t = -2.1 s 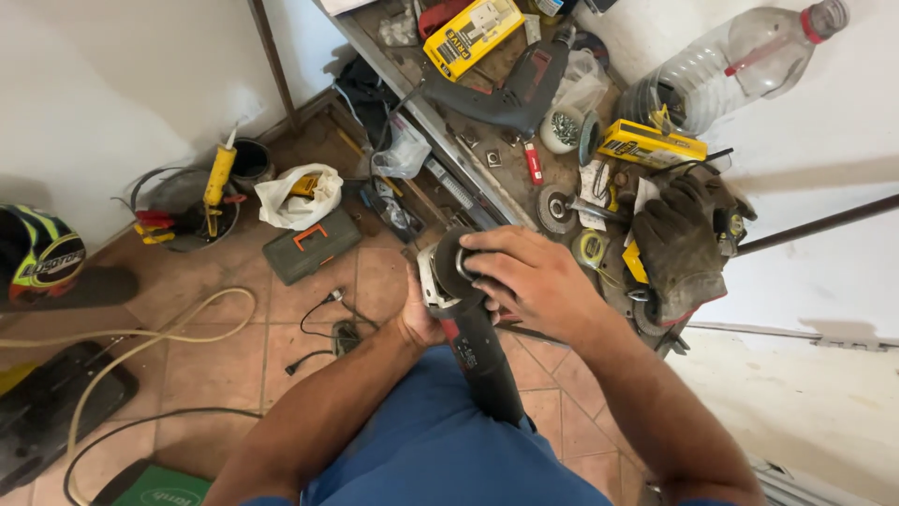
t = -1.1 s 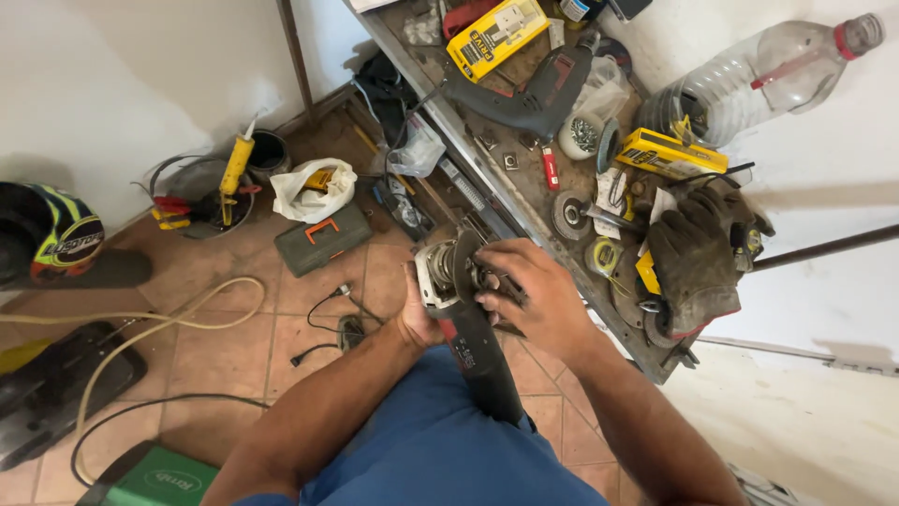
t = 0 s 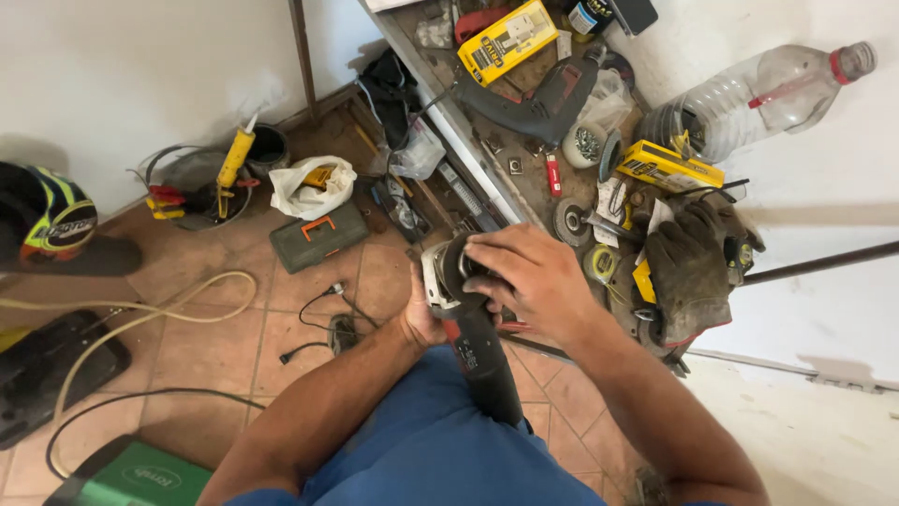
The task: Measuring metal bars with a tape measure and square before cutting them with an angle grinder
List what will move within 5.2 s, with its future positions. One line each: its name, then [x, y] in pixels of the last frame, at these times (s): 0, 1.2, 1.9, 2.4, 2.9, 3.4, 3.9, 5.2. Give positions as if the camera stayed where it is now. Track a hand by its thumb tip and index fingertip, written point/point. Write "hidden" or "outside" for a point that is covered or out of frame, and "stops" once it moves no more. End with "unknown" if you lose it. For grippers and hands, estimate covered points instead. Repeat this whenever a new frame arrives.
angle grinder: [472, 332] [499, 434] outside outside outside outside outside outside
left hand: [414, 273]/[483, 273] [426, 427]/[448, 359] outside outside outside outside outside outside
right hand: [463, 281]/[463, 245] [495, 490]/[478, 450] outside outside outside outside outside outside

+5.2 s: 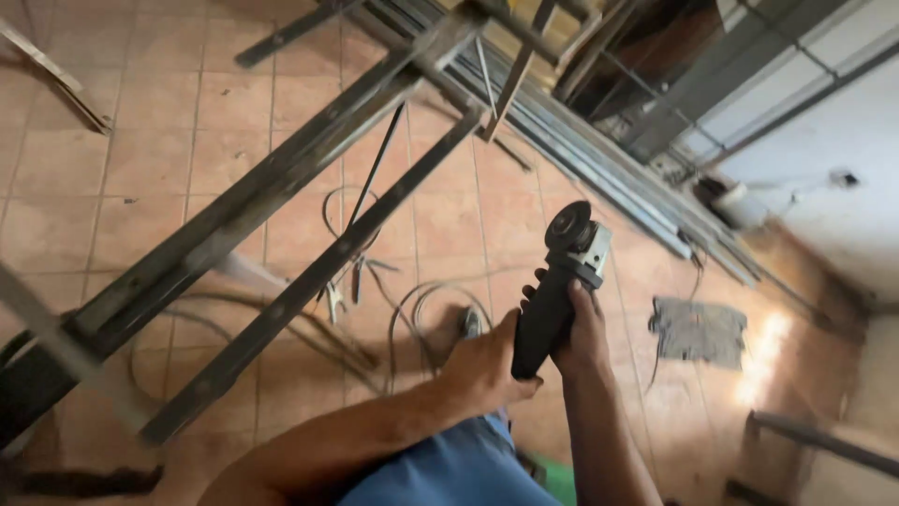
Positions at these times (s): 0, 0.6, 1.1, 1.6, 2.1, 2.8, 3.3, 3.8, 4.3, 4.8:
angle grinder: [553, 292] [591, 151] [593, 60] [574, 78] [565, 87] [568, 99] stops
left hand: [538, 385]/[519, 311] [477, 171]/[453, 150] [453, 140]/[428, 137] [459, 136]/[439, 130] [468, 134]/[442, 128] [468, 133]/[449, 128] [466, 131]/[450, 128] [463, 135]/[451, 138] stops
right hand: [574, 284]/[554, 268] [596, 115]/[570, 140] [568, 10]/[575, 49] [539, 48]/[546, 75] [532, 59]/[536, 82] [536, 71]/[539, 95] [541, 70]/[537, 95] [547, 71]/[541, 98] stops

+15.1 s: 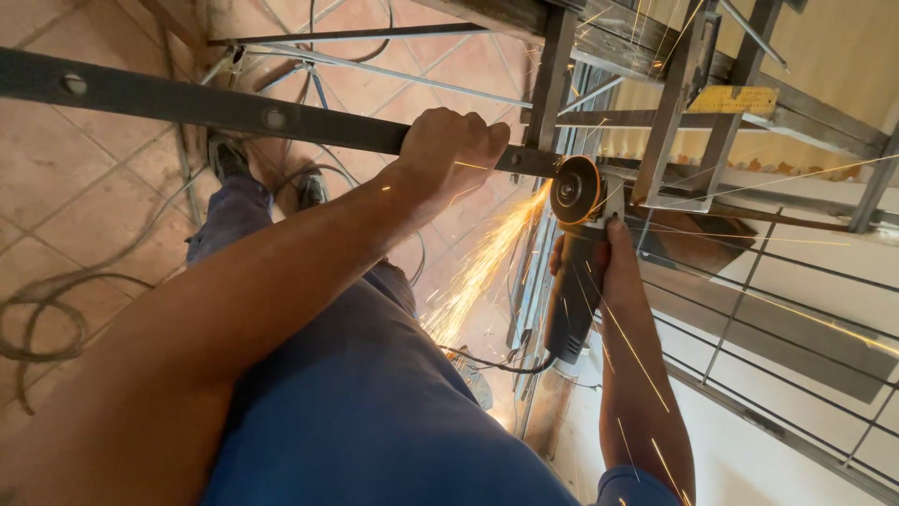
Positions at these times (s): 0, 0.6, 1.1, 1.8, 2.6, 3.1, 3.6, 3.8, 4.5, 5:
left hand: [468, 150]/[482, 144] [468, 152]/[487, 138] [468, 151]/[487, 138] [468, 149]/[491, 132] [468, 152]/[487, 134] [471, 149]/[491, 134] [466, 153]/[481, 141] [467, 150]/[485, 135] [468, 151]/[493, 126] [464, 149]/[498, 120]
right hand: [611, 216]/[562, 229] [604, 218]/[563, 230] [603, 217]/[566, 228] [599, 218]/[560, 232] [592, 211]/[573, 216] [604, 207]/[578, 214] [592, 217]/[568, 229] [602, 216]/[567, 229] [596, 197]/[570, 219] [601, 196]/[570, 231]

